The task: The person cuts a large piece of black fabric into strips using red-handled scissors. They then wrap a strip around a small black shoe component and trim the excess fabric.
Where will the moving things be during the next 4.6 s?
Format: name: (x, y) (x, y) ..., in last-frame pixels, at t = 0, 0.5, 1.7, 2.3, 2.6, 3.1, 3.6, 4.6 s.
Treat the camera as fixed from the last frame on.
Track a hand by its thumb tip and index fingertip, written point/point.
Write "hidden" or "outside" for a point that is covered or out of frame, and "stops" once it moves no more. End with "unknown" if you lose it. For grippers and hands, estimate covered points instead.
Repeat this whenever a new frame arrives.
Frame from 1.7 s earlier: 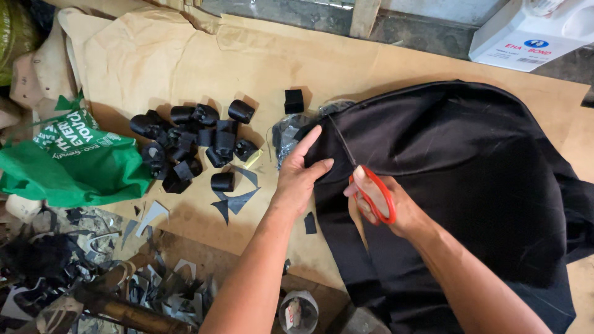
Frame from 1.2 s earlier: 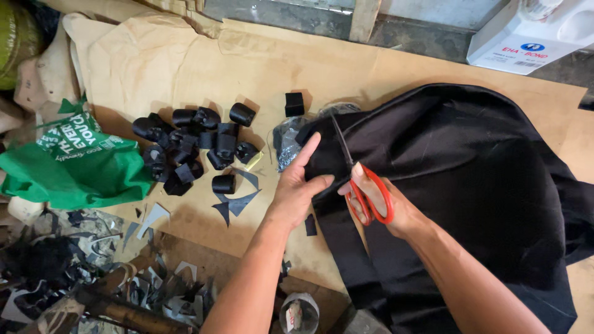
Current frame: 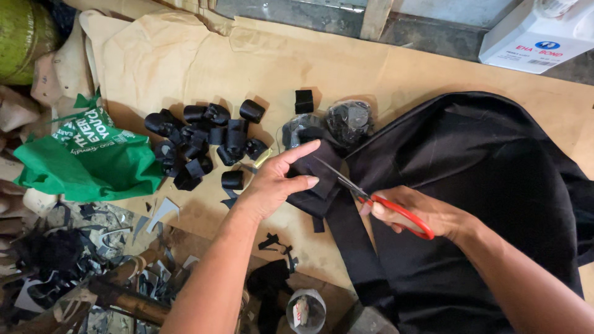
red-handled scissors: (374, 200) (375, 201) (371, 194) (446, 224) (504, 227) (564, 202) (436, 304) (378, 333)
large black fabric sheet: (469, 195) (468, 190) (471, 194) (472, 204) (464, 203) (451, 181) (410, 165) (410, 169)
black fabric strip with grey sheen: (351, 237) (351, 237) (349, 236) (266, 198) (239, 166) stops
left hand: (315, 184)/(320, 145) (315, 189)/(304, 126) (314, 201)/(297, 128) (257, 134)/(251, 115) (351, 161)/(328, 143) (346, 55)/(334, 47) (334, 251)/(309, 235) (350, 277)/(350, 252)
right hand: (374, 209)/(366, 219) (374, 209)/(368, 222) (377, 199)/(371, 218) (433, 236)/(454, 243) (490, 240)/(513, 243) (529, 203)/(547, 208) (420, 318)/(422, 314) (386, 331)/outside

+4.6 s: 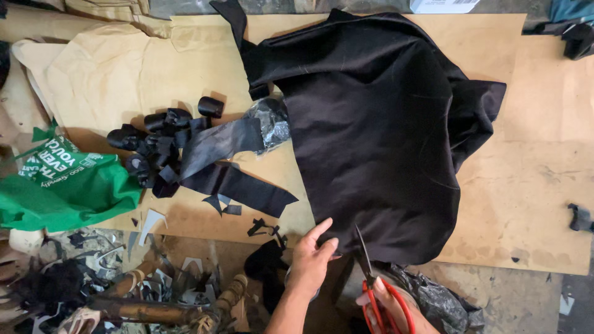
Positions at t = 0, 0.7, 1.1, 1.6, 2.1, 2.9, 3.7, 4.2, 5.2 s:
red-handled scissors: (373, 286) (375, 293) (371, 291) (369, 276) (364, 260) (363, 249) (358, 237) (357, 228) (354, 224)
left hand: (338, 241)/(334, 219) (338, 249)/(328, 220) (334, 248)/(324, 217) (340, 256)/(330, 222) (342, 255)/(329, 217) (336, 230)/(331, 200) (335, 234)/(328, 197) (331, 202)/(323, 169) (324, 198)/(313, 168)
right hand: (379, 281)/(366, 306) (380, 291)/(370, 313) (374, 286)/(365, 304) (373, 278)/(363, 301) (370, 255)/(354, 285) (366, 247)/(349, 269) (360, 232)/(345, 254) (361, 226)/(344, 248) (359, 218)/(344, 242)

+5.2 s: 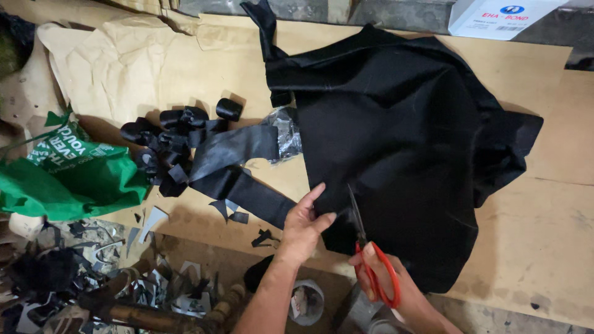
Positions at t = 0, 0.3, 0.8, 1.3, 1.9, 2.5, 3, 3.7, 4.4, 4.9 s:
red-handled scissors: (365, 247) (363, 236) (364, 242) (363, 230) (359, 218) (354, 207) (355, 203) (349, 193) (341, 183) (340, 182)
left hand: (336, 216)/(327, 183) (339, 227)/(331, 189) (334, 204)/(325, 177) (340, 218)/(332, 182) (341, 210)/(330, 174) (339, 203)/(328, 170) (332, 189)/(322, 157) (323, 175)/(311, 145) (320, 181)/(305, 146) (309, 155)/(297, 125)
right hand: (371, 241)/(352, 265) (369, 233)/(350, 255) (368, 239)/(355, 265) (366, 226)/(353, 250) (363, 213)/(350, 239) (357, 204)/(346, 229) (357, 202)/(348, 226) (353, 191)/(346, 217) (343, 178)/(335, 207) (345, 177)/(336, 207)

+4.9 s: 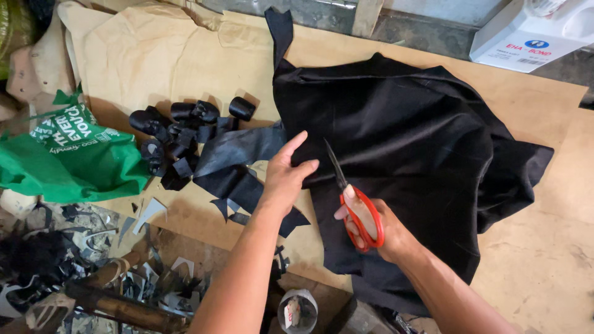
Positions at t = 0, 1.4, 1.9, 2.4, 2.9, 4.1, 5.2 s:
red-handled scissors: (348, 194) (340, 173) (336, 164) (332, 154) (334, 149) (356, 167) (374, 212)
large black fabric sheet: (404, 169) (409, 174) (411, 173) (412, 175) (414, 176) (417, 172) (419, 178)
left hand: (319, 164)/(309, 132) (312, 142)/(303, 118) (315, 156)/(301, 121) (309, 148)/(298, 112) (313, 156)/(300, 115) (284, 154)/(284, 127) (288, 182)/(299, 148)
right hand: (354, 189)/(340, 219) (343, 167)/(336, 199) (337, 156)/(332, 188) (335, 146)/(328, 180) (338, 141)/(327, 173) (364, 165)/(352, 193) (378, 221)/(372, 232)

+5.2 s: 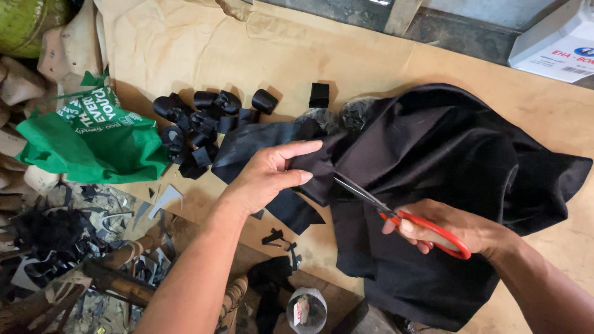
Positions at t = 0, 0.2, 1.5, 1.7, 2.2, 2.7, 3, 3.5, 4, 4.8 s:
red-handled scissors: (394, 216) (390, 215) (391, 211) (383, 210) (388, 210) (379, 208) (423, 164) (449, 181) (574, 165) (508, 293)
large black fabric sheet: (445, 186) (446, 186) (448, 184) (447, 183) (446, 185) (446, 186) (454, 184) (436, 180) (440, 183) (454, 167)
long black fabric strip: (351, 227) (352, 227) (351, 227) (352, 227) (351, 229) (349, 227) (339, 207) (277, 186) (277, 176) (277, 176)
left hand: (308, 178)/(322, 145) (311, 181)/(325, 144) (316, 195)/(331, 145) (322, 198)/(336, 147) (327, 203)/(325, 132) (328, 209)/(323, 125) (277, 183)/(289, 112) (242, 122)/(229, 94) (347, 166)/(342, 157) (377, 263)/(356, 248)
right hand: (399, 226)/(390, 237) (392, 226)/(384, 234) (398, 222)/(386, 231) (391, 222)/(374, 227) (392, 222)/(383, 233) (382, 223)/(379, 232) (428, 176)/(403, 183) (427, 191)/(439, 196) (542, 171)/(573, 181) (487, 293)/(493, 294)

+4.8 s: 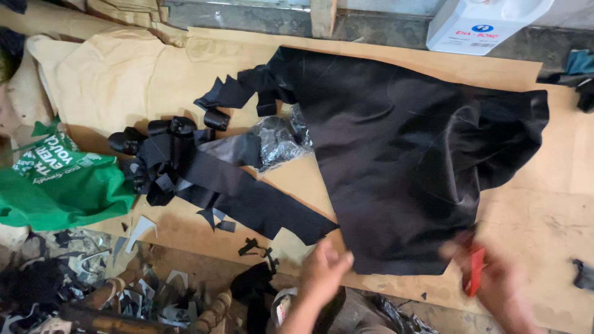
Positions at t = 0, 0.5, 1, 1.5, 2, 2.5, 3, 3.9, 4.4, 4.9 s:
red-handled scissors: (475, 255) (421, 329) (411, 318) (416, 325) (414, 324) (417, 330) (402, 310) (399, 311) (394, 300) (397, 300)
left hand: (351, 252)/(331, 241) (366, 263)/(358, 261) (356, 273)/(344, 238) (373, 277)/(373, 255) (375, 284)/(372, 255) (376, 285)/(370, 254) (380, 294)/(371, 257) (361, 266)/(350, 233) (364, 272)/(351, 236) (365, 275)/(353, 239)
right hand: (457, 259)/(463, 259) (423, 330)/(423, 328) (417, 320)/outside outside (418, 331)/outside outside (405, 315)/(398, 330) (403, 311)/(396, 317) (399, 304)/(387, 318) (401, 307)/(391, 326)

